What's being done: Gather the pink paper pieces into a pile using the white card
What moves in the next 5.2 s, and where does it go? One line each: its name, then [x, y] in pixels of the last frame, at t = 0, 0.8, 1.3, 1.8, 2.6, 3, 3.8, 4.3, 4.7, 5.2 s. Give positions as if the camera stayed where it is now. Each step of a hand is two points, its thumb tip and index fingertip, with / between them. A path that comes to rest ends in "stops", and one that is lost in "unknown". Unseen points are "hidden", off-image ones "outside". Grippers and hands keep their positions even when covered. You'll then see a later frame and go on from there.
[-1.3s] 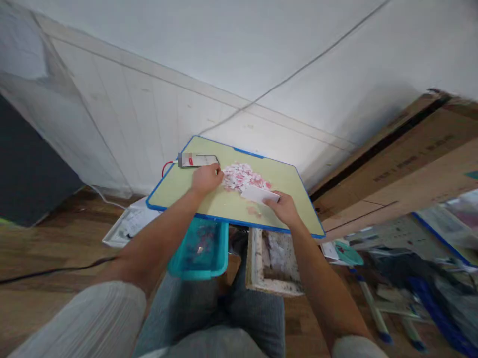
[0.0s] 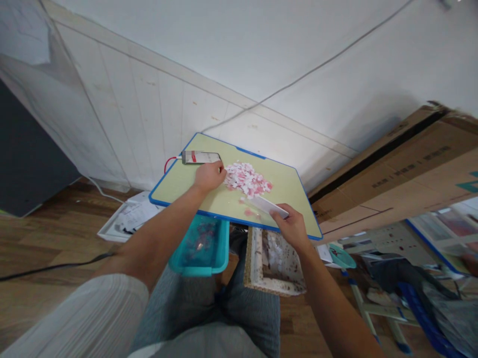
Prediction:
white card: [267, 207] [253, 208] [252, 202] [257, 211] [253, 206] [250, 206] [246, 195] [232, 208] [229, 213] [264, 209]
small bunch of pink paper pieces: [252, 213] [252, 213] [252, 213] [237, 211] [224, 209] [224, 209] [224, 209] [211, 217] hidden hidden
left hand: [224, 170]/[222, 171] [224, 170]/[222, 171] [223, 169]/[222, 169] [223, 169]/[222, 170] [214, 162]/[217, 164] stops
right hand: [274, 212]/[272, 211] [260, 217]/[257, 217] [258, 209]/[256, 208] [267, 214]/[265, 214] [261, 214]/[260, 211] [256, 214]/[255, 213] [252, 203]/[251, 197] [242, 211]/[242, 210] [240, 219]/[239, 217] [269, 214]/[268, 210]

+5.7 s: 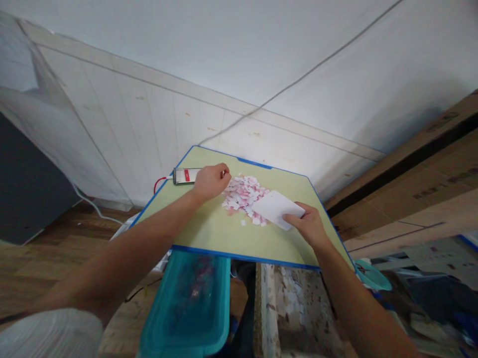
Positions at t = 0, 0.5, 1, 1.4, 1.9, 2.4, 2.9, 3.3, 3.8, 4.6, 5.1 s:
white card: [277, 210] [284, 221] [293, 227] [302, 231] [271, 222] [294, 235] [305, 232] [311, 232] [313, 233] [314, 235] [312, 243]
left hand: [226, 175]/[227, 176] [225, 189]/[225, 194] [229, 215]/[227, 217] [231, 211]/[230, 214] [228, 211]/[229, 213] [229, 211]/[229, 213] stops
right hand: [284, 216]/[286, 215] [290, 229]/[293, 231] [298, 232]/[302, 236] [308, 235]/[309, 235] [280, 228]/[277, 225] [302, 239]/[303, 239] [312, 238]/[311, 235] [317, 238]/[317, 234] [320, 239]/[319, 236] [320, 242]/[320, 238] [319, 249]/[318, 246]

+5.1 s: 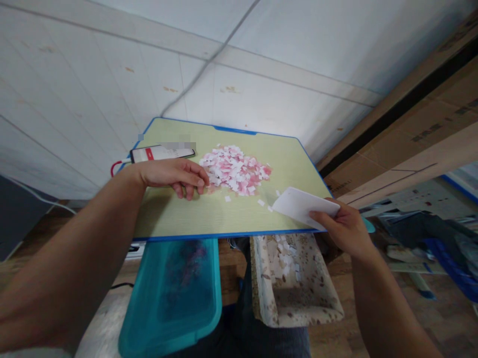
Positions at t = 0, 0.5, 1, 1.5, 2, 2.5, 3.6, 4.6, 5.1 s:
white card: [304, 208] [304, 211] [303, 214] [306, 209] [287, 209] [280, 208] [291, 213] [232, 236] [278, 208]
right hand: [311, 213]/[311, 209] [311, 217]/[310, 213] [310, 221]/[311, 221] [312, 216]/[312, 210] [295, 212]/[295, 209] [287, 213]/[286, 207] [299, 221]/[300, 217] [238, 241]/[245, 245] [283, 220]/[285, 209]

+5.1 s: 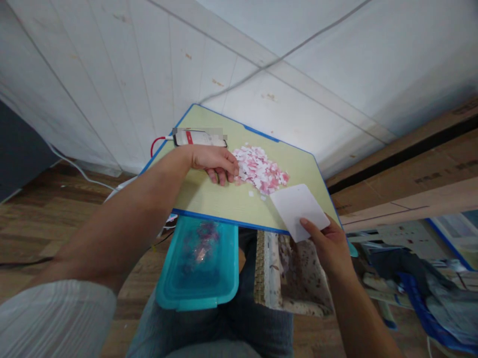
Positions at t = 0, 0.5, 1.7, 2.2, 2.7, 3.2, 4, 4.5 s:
white card: [299, 211] [278, 193] [314, 213] [315, 200] [312, 195] [325, 231] [321, 226] [311, 225]
left hand: [236, 176]/[240, 178] [237, 176]/[233, 176] [210, 178]/[209, 171] stops
right hand: [304, 221]/[304, 213] [291, 198]/[285, 194] [328, 220]/[319, 217] [329, 208]/[324, 203] [325, 201]/[319, 196] [340, 236]/[331, 231] [336, 232]/[329, 229] [328, 234]/[320, 230]

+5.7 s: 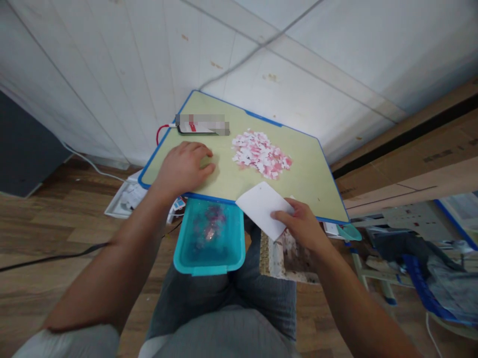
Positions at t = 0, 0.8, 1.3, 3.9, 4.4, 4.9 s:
white card: [264, 209] [303, 205] [284, 210] [327, 203] [322, 191] [304, 191]
right hand: [274, 214]/[273, 210] [308, 211]/[308, 207] [287, 210]/[288, 211] [336, 207]/[332, 203] [329, 194]/[327, 192] [310, 193]/[310, 193]

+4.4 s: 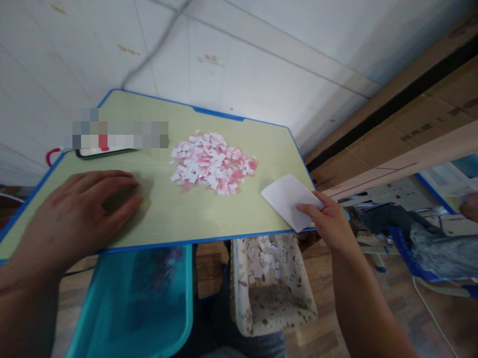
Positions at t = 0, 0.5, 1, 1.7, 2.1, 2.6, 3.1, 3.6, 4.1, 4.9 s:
white card: [291, 201] [270, 205] [236, 226] [212, 238] [246, 226] [282, 167] [279, 171] [286, 181] [286, 194] [285, 198]
left hand: [140, 202]/[144, 183] [136, 202]/[136, 186] [131, 202]/[133, 187] [126, 203]/[132, 188] [128, 202]/[133, 186] [132, 201]/[134, 185] stops
right hand: [298, 206]/[298, 200] [276, 209]/[277, 205] [242, 230]/[246, 222] [216, 244]/[224, 236] [252, 229]/[256, 224] [287, 171]/[288, 166] [288, 171]/[283, 167] [297, 182]/[292, 177] [296, 195]/[293, 190] [293, 201]/[292, 196]

